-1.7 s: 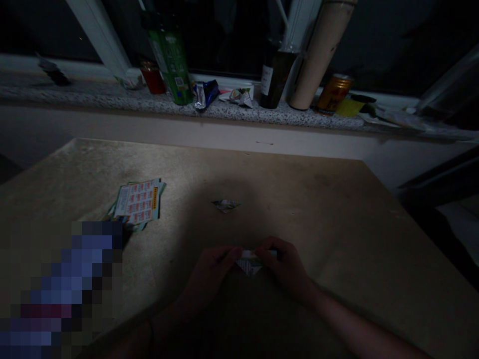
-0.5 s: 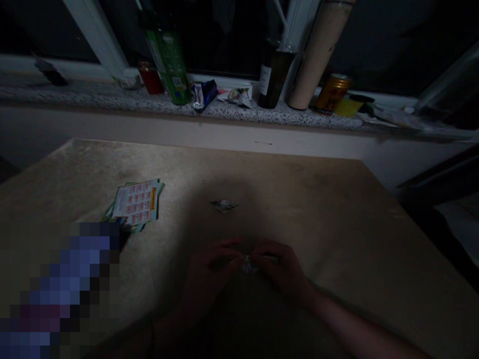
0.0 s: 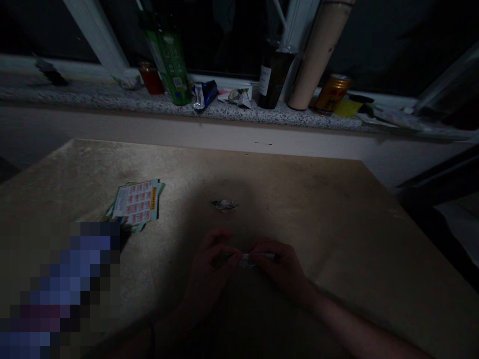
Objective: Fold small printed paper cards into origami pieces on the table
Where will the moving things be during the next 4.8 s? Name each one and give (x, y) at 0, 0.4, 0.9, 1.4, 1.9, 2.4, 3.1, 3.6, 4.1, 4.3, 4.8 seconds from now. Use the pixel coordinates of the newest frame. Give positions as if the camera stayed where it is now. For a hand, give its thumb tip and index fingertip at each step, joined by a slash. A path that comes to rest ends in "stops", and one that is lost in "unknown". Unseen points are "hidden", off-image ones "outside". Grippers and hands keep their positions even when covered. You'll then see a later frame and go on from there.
folded printed paper card: (246, 260) (246, 261) (245, 260) (246, 257) (243, 254) (246, 255) (251, 255) (251, 259) (251, 259) (249, 254) (249, 249)
left hand: (238, 254)/(241, 256) (237, 255)/(242, 258) (237, 253)/(240, 257) (237, 253)/(238, 255) (223, 240)/(238, 245) (233, 245)/(241, 248) (238, 250)/(244, 250) (247, 259)/(250, 260) (249, 263)/(249, 259) (244, 257)/(245, 254) (220, 237)/(227, 241)
right hand: (251, 255)/(250, 259) (249, 259)/(249, 260) (252, 259)/(249, 257) (258, 249)/(249, 252) (262, 243)/(251, 250) (262, 243)/(257, 257) (264, 241)/(264, 257) (253, 256)/(252, 257) (253, 253)/(253, 257) (253, 252)/(253, 253) (258, 245)/(256, 251)

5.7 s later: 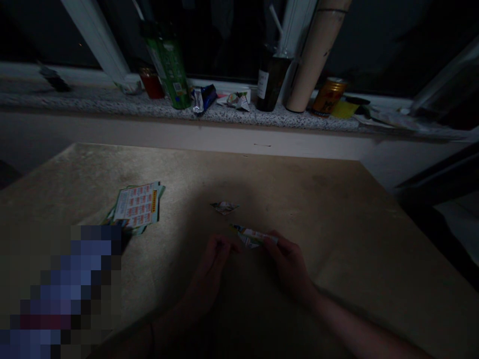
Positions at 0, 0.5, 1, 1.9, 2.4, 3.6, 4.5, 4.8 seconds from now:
folded printed paper card: (251, 238) (241, 247) (237, 252) (233, 253) (229, 258) (228, 259) (230, 261) (239, 253)
left hand: (228, 242)/(234, 250) (231, 250)/(235, 245) (237, 255)/(235, 259) (241, 258)/(243, 266) (239, 259)/(240, 274) (241, 262)/(232, 290) (243, 264)/(231, 293) (237, 254)/(230, 282)
right hand: (264, 239)/(256, 245) (255, 261)/(244, 248) (257, 270)/(242, 257) (250, 260)/(249, 274) (248, 265)/(247, 276) (251, 256)/(250, 284) (247, 273)/(251, 293) (251, 264)/(253, 284)

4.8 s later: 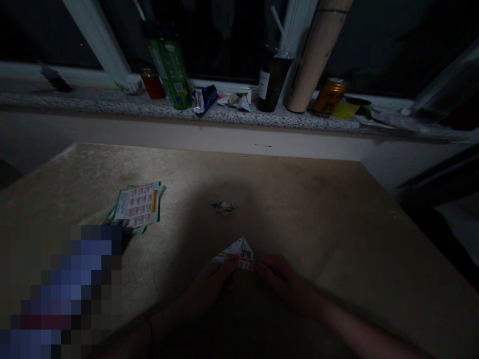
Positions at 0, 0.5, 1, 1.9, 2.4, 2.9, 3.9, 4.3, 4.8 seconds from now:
folded printed paper card: (239, 253) (240, 253) (239, 255) (239, 252) (237, 248) (237, 249) (253, 283) stops
left hand: (237, 254)/(231, 282) (242, 260)/(236, 287) (243, 261)/(240, 286) (242, 259)/(242, 283) (239, 253)/(241, 275) (239, 254)/(240, 279) (250, 269)/(249, 289) (241, 257)/(238, 276) (239, 256)/(238, 274)
right hand: (252, 265)/(254, 285) (253, 261)/(252, 286) (253, 261)/(250, 290) (254, 257)/(245, 286) (252, 265)/(258, 272) (259, 256)/(264, 272) (251, 260)/(248, 263) (249, 261)/(244, 255) (248, 266)/(238, 257)

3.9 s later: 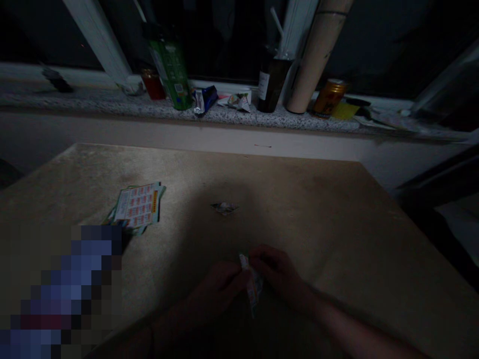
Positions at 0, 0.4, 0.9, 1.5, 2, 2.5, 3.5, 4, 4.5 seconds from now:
folded printed paper card: (253, 283) (253, 284) (253, 285) (250, 280) (250, 280) (249, 263) (244, 279) (244, 282) (246, 285)
left hand: (249, 270)/(248, 289) (241, 257)/(238, 276) (239, 257)/(238, 275) (243, 259)/(246, 271) (248, 264)/(248, 274) (248, 260)/(249, 261) (248, 263)/(246, 280) (250, 266)/(244, 282) (252, 269)/(246, 284)
right hand: (251, 260)/(247, 263) (249, 261)/(243, 255) (248, 266)/(238, 258) (251, 262)/(253, 252) (248, 260)/(250, 259) (251, 258)/(255, 257) (255, 258)/(252, 272) (252, 263)/(250, 275) (251, 264)/(255, 281)

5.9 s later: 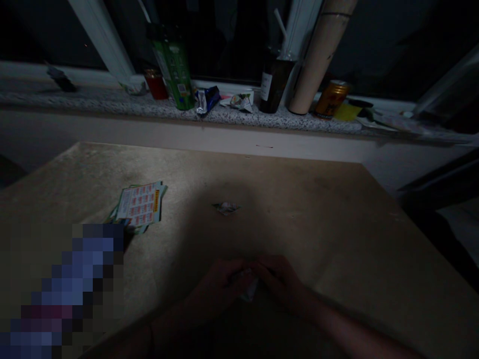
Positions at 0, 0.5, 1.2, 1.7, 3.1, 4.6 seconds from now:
folded printed paper card: (249, 285) (251, 288) (254, 284) (255, 281) (260, 267) (254, 261)
left hand: (254, 272)/(255, 282) (256, 276)/(257, 285) (255, 273)/(254, 287) (256, 272)/(251, 289) (244, 259)/(245, 291) (255, 276)/(256, 254)
right hand: (252, 265)/(261, 286) (252, 265)/(255, 288) (253, 261)/(263, 283) (257, 258)/(266, 278) (267, 241)/(269, 260) (260, 254)/(252, 256)

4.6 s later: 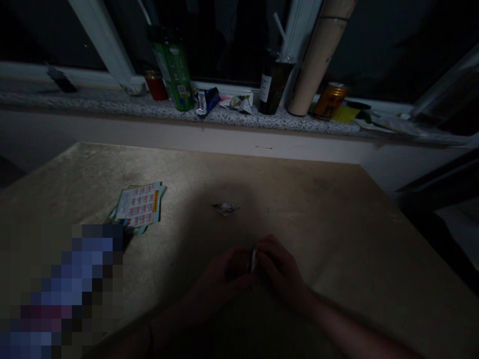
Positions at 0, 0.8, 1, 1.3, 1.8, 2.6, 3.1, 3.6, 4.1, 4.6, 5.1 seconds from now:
folded printed paper card: (253, 261) (254, 260) (253, 257) (249, 262) (243, 258) (242, 252) (247, 260) (248, 262) (252, 262) (252, 270) (251, 272)
left hand: (254, 276)/(256, 255) (257, 275)/(258, 253) (254, 271)/(258, 257) (249, 265)/(255, 251) (241, 255)/(248, 245) (250, 269)/(250, 254) (252, 275)/(254, 259) (253, 279)/(251, 285) (253, 279)/(253, 293) (254, 283)/(251, 297) (257, 283)/(251, 299)
right hand: (259, 254)/(252, 256) (255, 271)/(250, 243) (258, 268)/(254, 243) (260, 268)/(252, 248) (261, 270)/(250, 259) (265, 263)/(252, 249) (250, 257)/(254, 265) (254, 258)/(249, 264) (249, 264)/(247, 270) (255, 256)/(256, 277) (250, 256)/(256, 275)

